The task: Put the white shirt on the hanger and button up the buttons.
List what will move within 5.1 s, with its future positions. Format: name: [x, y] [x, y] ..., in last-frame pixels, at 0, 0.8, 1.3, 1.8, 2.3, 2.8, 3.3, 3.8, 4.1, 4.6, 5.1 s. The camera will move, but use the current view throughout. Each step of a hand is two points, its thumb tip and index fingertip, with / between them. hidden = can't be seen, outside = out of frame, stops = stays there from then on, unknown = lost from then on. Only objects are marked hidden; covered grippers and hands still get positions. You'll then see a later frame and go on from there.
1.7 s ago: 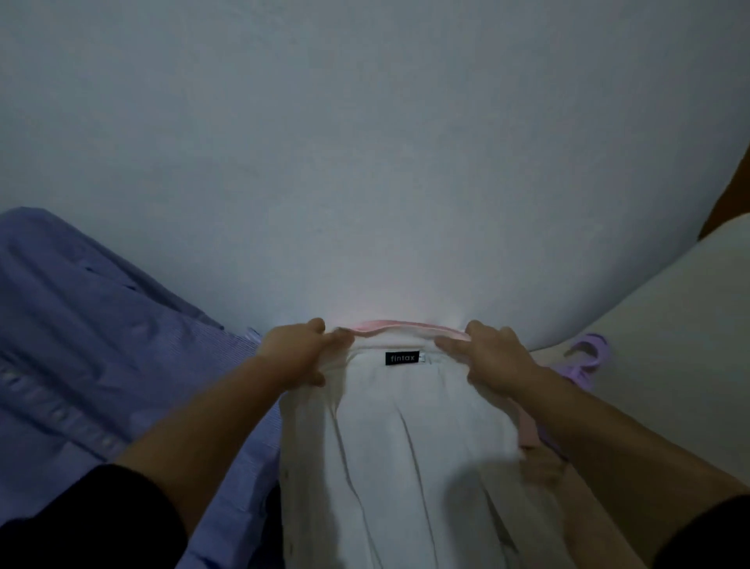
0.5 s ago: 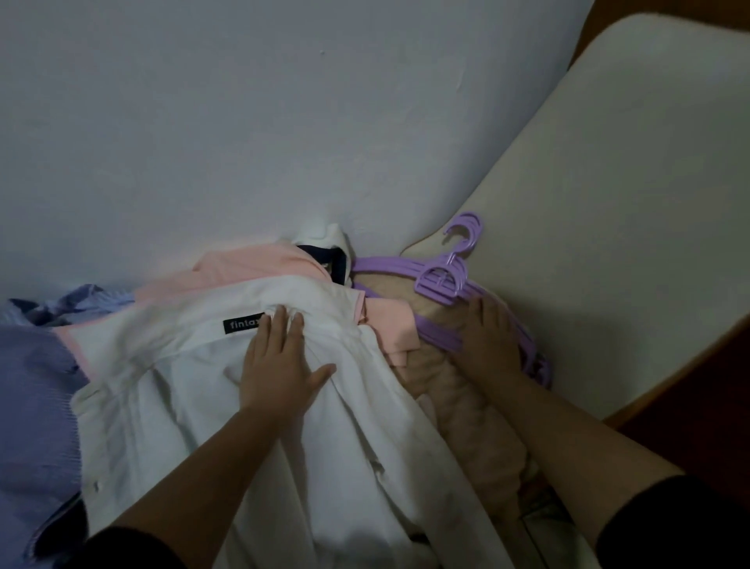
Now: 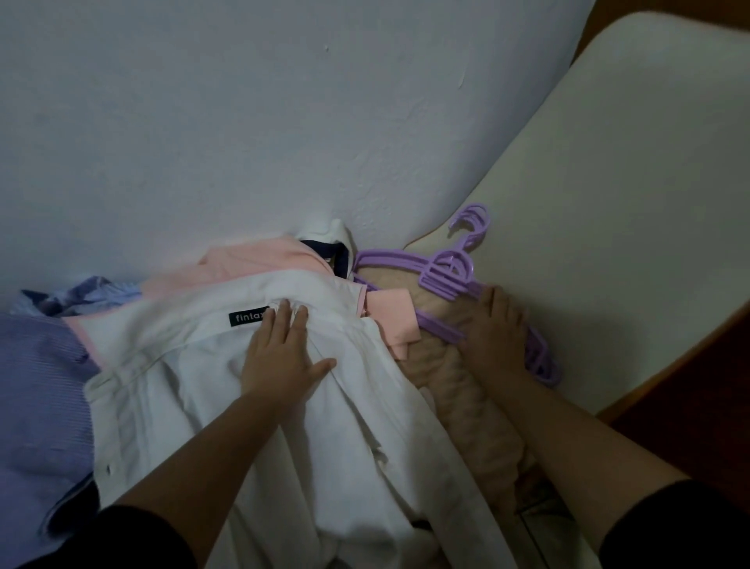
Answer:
white shirt with pink-trimmed collar: [307, 434] [307, 434] [314, 428] [286, 441] [297, 434] [317, 439] [304, 438] [290, 434] [292, 442] [286, 433] [296, 423]
purple plastic hanger: [448, 279] [336, 312] [286, 327] [243, 323] [229, 350] [249, 344] [220, 342] [216, 317] [188, 332] [201, 323] [227, 292]
left hand: [334, 352]/[298, 298] [219, 385]/[158, 327] [171, 378]/[151, 347] [182, 367]/[177, 302] [218, 380]/[206, 337] [246, 413]/[239, 321] [207, 408]/[217, 314] [212, 384]/[206, 284] [166, 406]/[175, 302] [184, 391]/[182, 294] [217, 351]/[193, 276]
right hand: [466, 352]/[489, 307] [386, 372]/[392, 291] [361, 369]/[346, 289] [310, 375]/[304, 286] [285, 359]/[314, 306] [327, 327]/[337, 327] [341, 278]/[346, 286] [310, 262]/[339, 281] [353, 333]/[345, 289] [348, 280]/[340, 267] [278, 279]/[275, 262]

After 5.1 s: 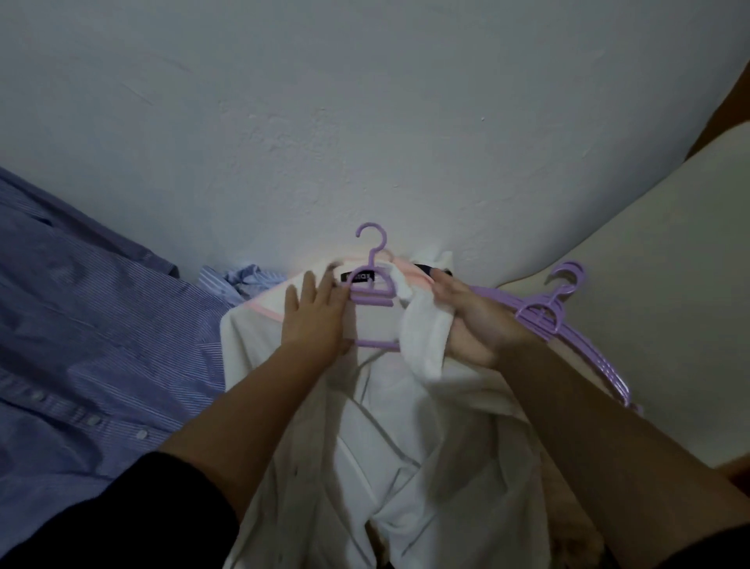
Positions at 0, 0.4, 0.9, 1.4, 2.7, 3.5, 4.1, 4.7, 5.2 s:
white shirt with pink-trimmed collar: [387, 422] [390, 429] [386, 420] [374, 422] [360, 419] [368, 416] [373, 427] stops
purple plastic hanger: [371, 293] [366, 313] [360, 305] [361, 309] [366, 321] stops
left hand: [350, 340]/[344, 276] [377, 361]/[370, 328] [378, 338]/[375, 339] [361, 357]/[358, 350] [339, 377]/[344, 364] [359, 363]/[372, 376] [345, 371]/[374, 370] [343, 369]/[368, 365] [366, 367]/[364, 354]
right hand: [425, 289]/[415, 277] [423, 384]/[454, 355] [411, 396]/[431, 375] [423, 370]/[385, 408] [383, 369]/[379, 354] [376, 364]/[368, 364] [377, 373]/[370, 375] [381, 378]/[377, 373] [379, 358]/[377, 357]

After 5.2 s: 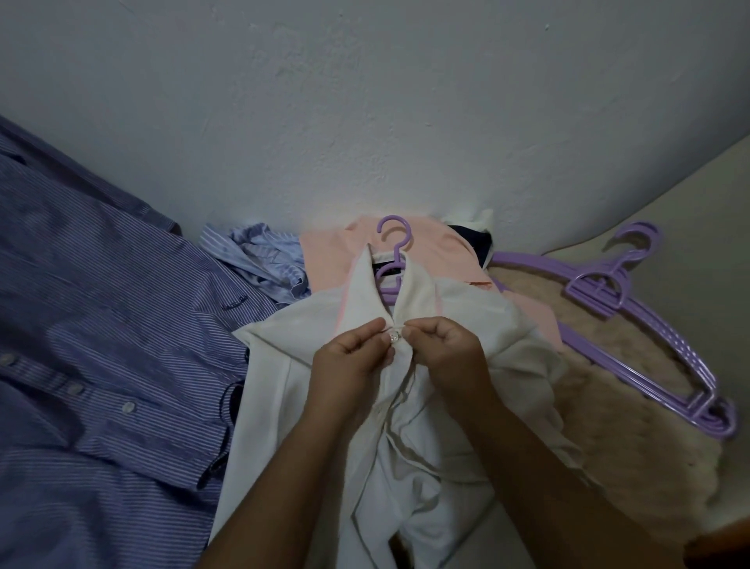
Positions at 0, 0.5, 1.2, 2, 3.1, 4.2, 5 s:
white shirt with pink-trimmed collar: [395, 411] [401, 430] [400, 444] [395, 440] [401, 448] stops
left hand: [389, 339]/[386, 323] [387, 427]/[372, 399] [368, 426]/[363, 401] [385, 424]/[359, 391] [397, 426]/[376, 400] [396, 426]/[375, 401] [403, 439]/[377, 409]
right hand: [405, 329]/[402, 327] [439, 424]/[447, 399] [427, 426]/[421, 395] [401, 417]/[390, 411] [421, 433]/[407, 431] [406, 426]/[396, 414] [403, 424]/[392, 412]

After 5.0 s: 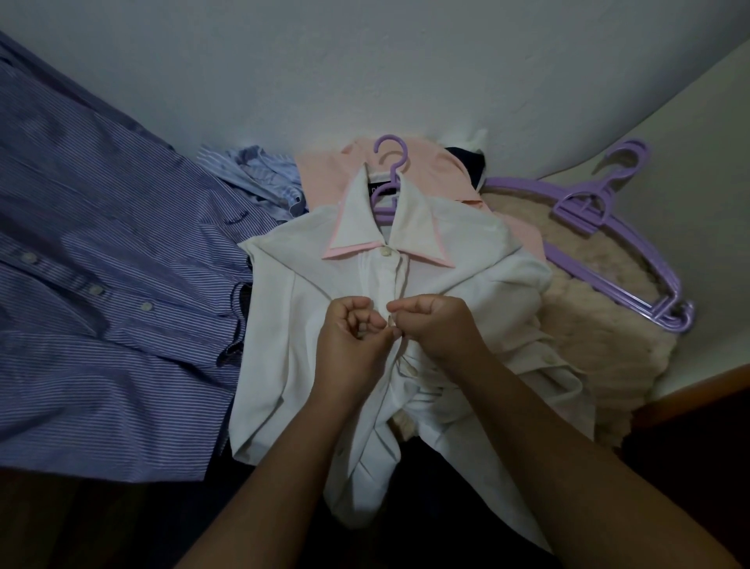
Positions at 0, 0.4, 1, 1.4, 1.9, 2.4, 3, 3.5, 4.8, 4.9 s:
white shirt with pink-trimmed collar: [395, 340] [393, 342] [394, 342] [393, 342] [392, 341] [387, 335] [385, 311] [399, 297] [401, 321] [400, 324]
purple plastic hanger: [383, 209] [383, 209] [383, 209] [383, 209] [383, 209] [383, 209] [395, 167] [397, 147] [397, 190] [397, 190]
left hand: [396, 330]/[373, 304] [387, 319]/[369, 305] [386, 326]/[374, 308] [382, 317]/[378, 306] [382, 313]/[374, 304] [369, 295]/[362, 284] [352, 208]/[365, 202] [371, 233]/[373, 215] [391, 330]/[384, 314] [386, 331]/[379, 315]
right hand: [396, 317]/[387, 308] [395, 313]/[387, 306] [397, 314]/[385, 308] [396, 316]/[394, 312] [390, 322]/[405, 308] [396, 301]/[385, 280] [425, 216]/[411, 198] [421, 232]/[413, 203] [406, 322]/[403, 320] [407, 326]/[402, 324]

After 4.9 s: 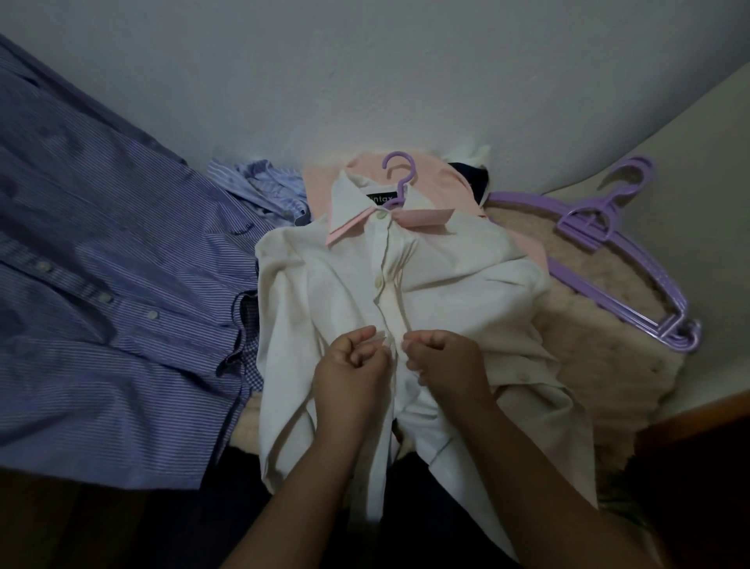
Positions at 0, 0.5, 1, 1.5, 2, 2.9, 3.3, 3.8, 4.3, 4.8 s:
white shirt with pink-trimmed collar: [398, 338] [399, 341] [396, 341] [397, 343] [398, 346] [401, 348] [399, 347] [401, 331] [399, 324] [401, 319]
left hand: [384, 345]/[377, 329] [393, 350]/[379, 324] [395, 353]/[379, 330] [401, 360]/[384, 340] [399, 363]/[378, 343] [390, 359]/[365, 330] [375, 356]/[355, 325] [352, 236]/[340, 214] [366, 293]/[370, 283] [378, 264]/[401, 233]
right hand: [405, 340]/[401, 338] [405, 344]/[399, 344] [413, 347]/[389, 349] [400, 352]/[394, 352] [405, 354]/[400, 349] [411, 341]/[407, 326] [410, 325]/[410, 308] [408, 228]/[398, 204] [430, 279]/[415, 286] [413, 278]/[412, 270]

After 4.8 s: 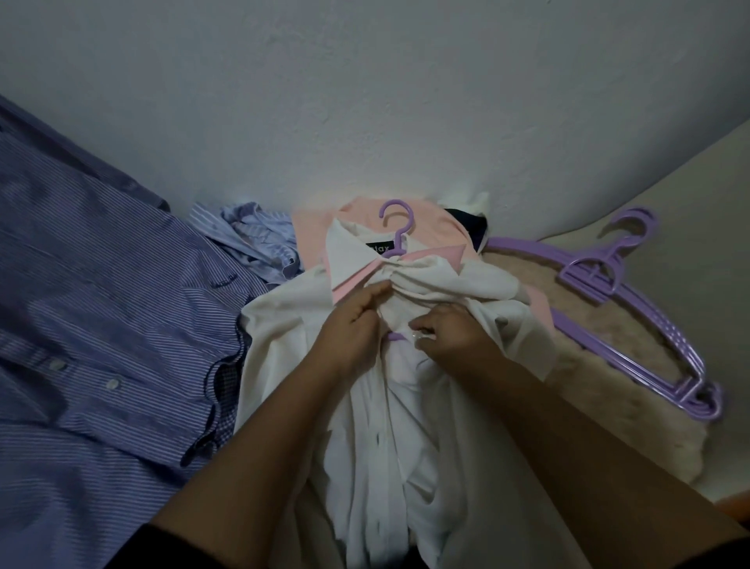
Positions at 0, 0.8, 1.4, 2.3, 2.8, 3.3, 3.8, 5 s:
white shirt with pink-trimmed collar: [398, 381] [390, 392] [397, 418] [404, 418] [403, 419] [399, 416] [398, 413] [396, 400]
left hand: [373, 322]/[398, 288] [361, 421]/[363, 411] [377, 454]/[383, 431] [383, 467]/[400, 440] [383, 462]/[397, 439] [405, 467]/[399, 439] [402, 469]/[394, 424] [389, 423]/[381, 401]
right hand: [411, 334]/[409, 322] [396, 412]/[386, 407] [407, 439]/[397, 426] [411, 437]/[402, 427] [413, 446]/[400, 446] [412, 445]/[398, 444] [401, 450]/[391, 447] [397, 367]/[387, 345]

